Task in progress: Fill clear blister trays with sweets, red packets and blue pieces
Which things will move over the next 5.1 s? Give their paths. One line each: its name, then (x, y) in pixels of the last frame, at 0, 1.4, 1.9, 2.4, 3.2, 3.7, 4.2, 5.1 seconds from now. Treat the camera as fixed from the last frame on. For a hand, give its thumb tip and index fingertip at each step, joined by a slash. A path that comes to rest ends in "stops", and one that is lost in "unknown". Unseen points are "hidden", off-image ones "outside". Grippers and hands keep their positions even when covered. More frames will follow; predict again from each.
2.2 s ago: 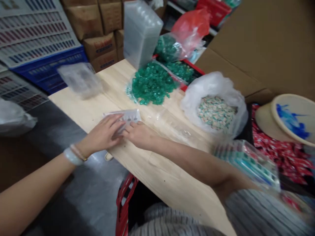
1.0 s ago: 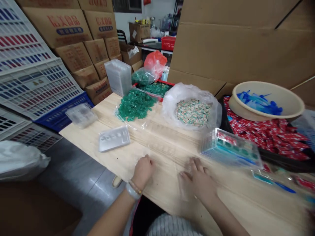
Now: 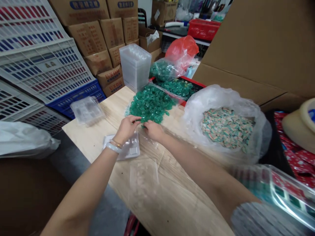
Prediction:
green sweet: hidden (250, 215) (222, 204) stops
green sweet: hidden hidden (222, 220) outside outside (231, 223) (237, 231) hidden
left hand: (140, 123)/(142, 120) (252, 212)/(243, 214) (218, 222)/(230, 216) outside/(243, 228) outside (213, 228)/(220, 214) (162, 151)/(162, 145) (161, 131)/(158, 132)
right hand: (145, 129)/(144, 128) (257, 224)/(243, 207) (225, 204)/(219, 203) outside/(234, 222) outside (224, 219)/(221, 218) (231, 198)/(225, 195) (161, 137)/(159, 130)

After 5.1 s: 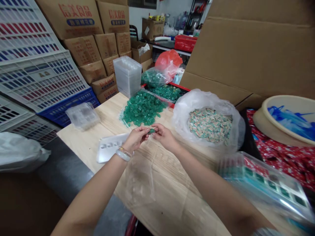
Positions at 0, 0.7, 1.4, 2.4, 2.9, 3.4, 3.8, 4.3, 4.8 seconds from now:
green sweet: hidden hidden hidden (161, 136) (158, 140) (137, 120) (152, 124) (225, 213) (211, 211)
left hand: (151, 129)/(149, 131) (144, 116)/(144, 116) (151, 119)/(152, 124) (159, 135)/(163, 132) (157, 141)/(161, 144) (141, 119)/(141, 120) (154, 123)/(152, 125) (152, 117)/(146, 115) (140, 115)/(139, 115)
right hand: (152, 135)/(150, 129) (161, 134)/(162, 134) (157, 128)/(161, 129) (163, 138)/(163, 134) (164, 122)/(161, 124) (162, 93)/(159, 92) (152, 122)/(151, 122) (231, 221)/(223, 213) (215, 223)/(205, 211)

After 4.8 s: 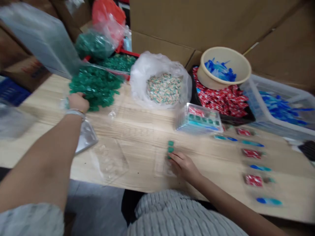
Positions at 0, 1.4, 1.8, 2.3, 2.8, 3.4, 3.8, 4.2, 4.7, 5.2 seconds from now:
green sweet: hidden (162, 143) (172, 163) (176, 170) (180, 162) (170, 161) (176, 161) (177, 165) (177, 169) (169, 160)
green sweet: hidden hidden hidden (174, 170) (162, 163) (169, 165) (175, 160) (173, 161) (173, 162) (168, 160)
left hand: (89, 99)/(87, 98) (163, 151)/(160, 147) (170, 166)/(173, 164) (178, 168)/(173, 174) (161, 160)/(160, 161) (172, 163)/(171, 162) (177, 162)/(174, 163) (181, 167)/(178, 163) (179, 168)/(175, 164) (170, 161)/(168, 163)
right hand: (173, 161)/(167, 157) (168, 149)/(163, 146) (177, 169)/(173, 166) (183, 172)/(182, 170) (184, 163)/(183, 163) (174, 166)/(168, 161) (176, 166)/(175, 160) (176, 173)/(178, 163) (181, 173)/(181, 171) (172, 164)/(169, 161)

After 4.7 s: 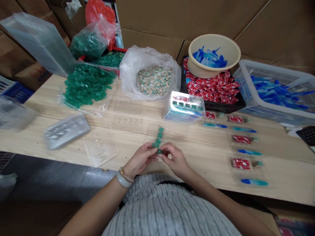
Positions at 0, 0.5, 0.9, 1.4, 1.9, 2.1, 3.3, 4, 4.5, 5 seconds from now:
clear blister tray: (155, 143) (155, 143) (155, 143) (155, 143) (151, 142) (148, 144) hidden hidden hidden hidden
green sweet: (159, 151) (156, 146) (154, 145) (154, 145) (154, 145) (154, 145) hidden hidden hidden hidden
green sweet: (154, 145) (151, 144) (153, 146) (155, 148) (149, 149) (150, 152) hidden hidden hidden hidden
left hand: (158, 149)/(156, 147) (151, 144)/(151, 147) (154, 148)/(155, 148) (153, 147)/(156, 149) (144, 153)/(150, 150) (137, 154)/(143, 148) (73, 102)/(72, 97) (75, 97)/(76, 97) (70, 96)/(73, 98) (70, 91)/(77, 92)
right hand: (161, 154)/(162, 152) (157, 149)/(155, 146) (161, 151)/(159, 148) (157, 152)/(154, 148) (148, 152)/(149, 152) (150, 155)/(152, 152) (89, 103)/(89, 102) (92, 99)/(93, 102) (79, 98)/(83, 100) (91, 102)/(91, 103)

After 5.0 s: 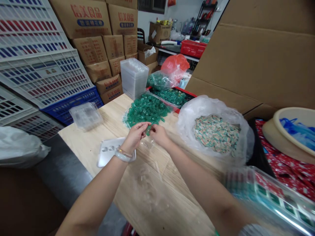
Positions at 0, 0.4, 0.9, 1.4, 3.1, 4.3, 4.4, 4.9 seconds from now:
green sweet: hidden hidden hidden hidden hidden (219, 187) (212, 185) (204, 186)
right hand: (151, 132)/(151, 133) (152, 127)/(154, 128) (147, 131)/(147, 130) (155, 123)/(154, 124) (182, 96)/(182, 94) (211, 182)/(208, 181) (208, 184)/(203, 180) (200, 187)/(196, 174)

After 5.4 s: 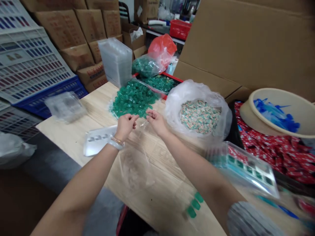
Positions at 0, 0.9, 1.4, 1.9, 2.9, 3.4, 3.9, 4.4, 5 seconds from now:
green sweet: hidden (158, 130) (176, 156) (173, 158) hidden hidden (172, 159) stops
green sweet: hidden hidden hidden hidden hidden hidden hidden (131, 110) (147, 133)
green sweet: hidden hidden hidden hidden hidden hidden hidden (138, 112) (162, 138)
left hand: (139, 116)/(138, 119) (157, 134)/(157, 126) (169, 152)/(170, 149) (170, 154)/(170, 149) (174, 154)/(175, 153) (160, 161)/(164, 153) (129, 116)/(132, 115) (131, 110)/(133, 109) (148, 135)/(150, 130)
right hand: (146, 116)/(146, 114) (158, 134)/(159, 129) (175, 158)/(175, 159) (176, 161)/(176, 160) (172, 157)/(168, 150) (168, 156)/(168, 156) (150, 124)/(148, 123) (137, 112)/(138, 113) (160, 138)/(159, 137)

